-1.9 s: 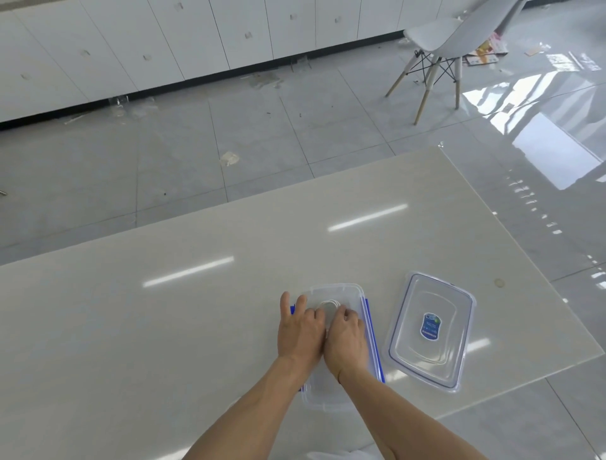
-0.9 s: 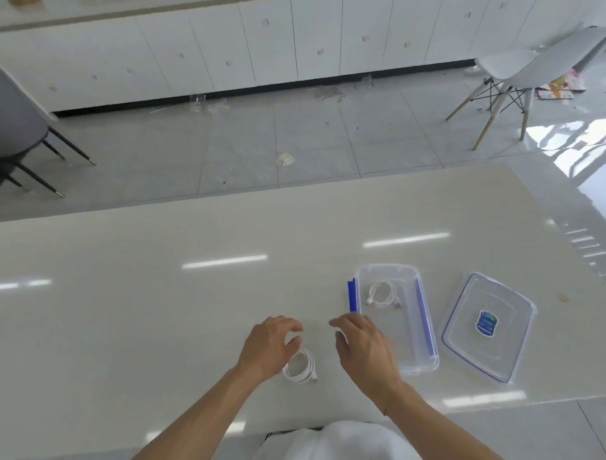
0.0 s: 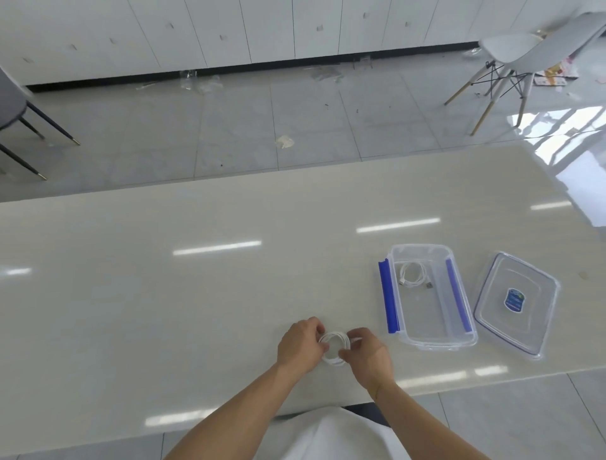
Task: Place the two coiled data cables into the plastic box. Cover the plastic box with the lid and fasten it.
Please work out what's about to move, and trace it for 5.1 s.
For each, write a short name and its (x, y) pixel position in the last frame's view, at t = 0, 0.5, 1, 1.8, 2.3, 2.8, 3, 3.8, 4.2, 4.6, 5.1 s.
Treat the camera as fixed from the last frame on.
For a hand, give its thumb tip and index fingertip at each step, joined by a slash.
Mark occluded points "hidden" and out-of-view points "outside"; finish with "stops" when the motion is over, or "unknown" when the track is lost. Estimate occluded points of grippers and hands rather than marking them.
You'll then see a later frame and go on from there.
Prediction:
coiled white data cable: (334, 348) (332, 350) (340, 340) (426, 302) (414, 311) (409, 315) (411, 314) (410, 319) stops
clear plastic lid with blue trim and label: (516, 303) (516, 303) (516, 303) (516, 303) (516, 303) (516, 303) (516, 303) (516, 303) (516, 301) (516, 302) (527, 288)
left hand: (325, 342)/(321, 330) (322, 346)/(320, 340) (329, 337)/(326, 328) (421, 292)/(422, 286) (406, 294)/(411, 290) (414, 295)/(413, 290) (422, 294)/(417, 287) (497, 278)/(486, 268) (495, 299)/(483, 288) (504, 306)/(483, 281) (507, 280)/(486, 255)
right hand: (341, 354)/(347, 339) (337, 358)/(342, 345) (343, 342)/(347, 334) (444, 311)/(441, 315) (440, 320)/(434, 320) (437, 318)/(435, 318) (434, 307)/(433, 310) (551, 326)/(559, 322) (536, 333)/(550, 338) (534, 323)/(548, 323) (555, 303)/(567, 295)

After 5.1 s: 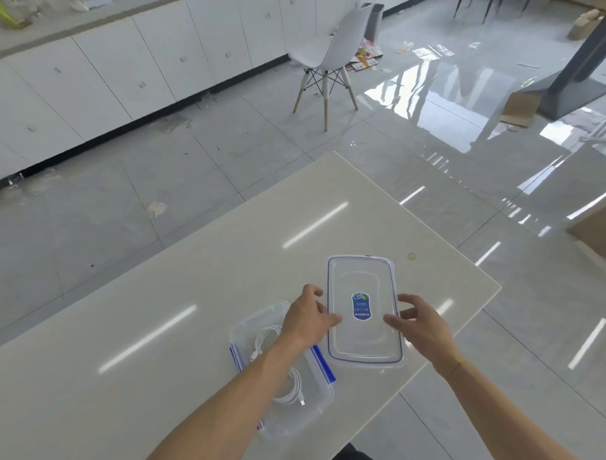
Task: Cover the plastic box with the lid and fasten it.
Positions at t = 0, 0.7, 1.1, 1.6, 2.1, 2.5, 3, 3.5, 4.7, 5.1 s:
clear plastic lid with blue trim and label: (363, 308) (282, 357) (279, 364) (281, 363) (280, 366) (281, 365) (263, 381) (219, 407) stops
left hand: (338, 314)/(319, 294) (262, 381)/(236, 356) (261, 386)/(234, 362) (262, 384)/(239, 361) (262, 384)/(238, 363) (256, 381)/(238, 364) (234, 398)/(228, 401) (186, 424)/(183, 431) (187, 420)/(183, 420) (184, 418)/(184, 419)
right hand: (384, 316)/(393, 299) (302, 339)/(308, 326) (300, 350)/(305, 333) (302, 349)/(307, 332) (304, 357)/(305, 333) (303, 355)/(306, 335) (283, 373)/(289, 348) (240, 395)/(229, 348) (197, 422)/(190, 382) (200, 421)/(190, 383)

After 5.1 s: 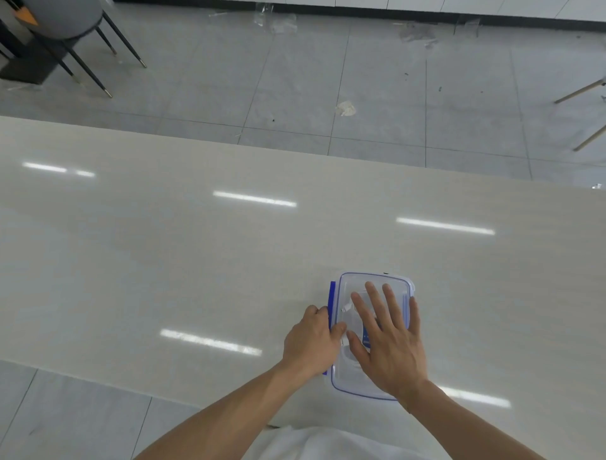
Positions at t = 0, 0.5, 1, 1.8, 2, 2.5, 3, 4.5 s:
left hand: (342, 316)/(334, 314) (340, 315)/(330, 315) (350, 326)/(365, 283) (412, 364)/(397, 300) (411, 365)/(396, 300) (412, 366)/(396, 299) (413, 364)/(398, 299) (380, 343)/(378, 314)
right hand: (352, 330)/(359, 294) (379, 323)/(376, 295) (397, 349)/(412, 322) (405, 354)/(405, 333) (402, 354)/(405, 329) (394, 349)/(408, 319) (395, 336)/(409, 320) (405, 331)/(412, 319)

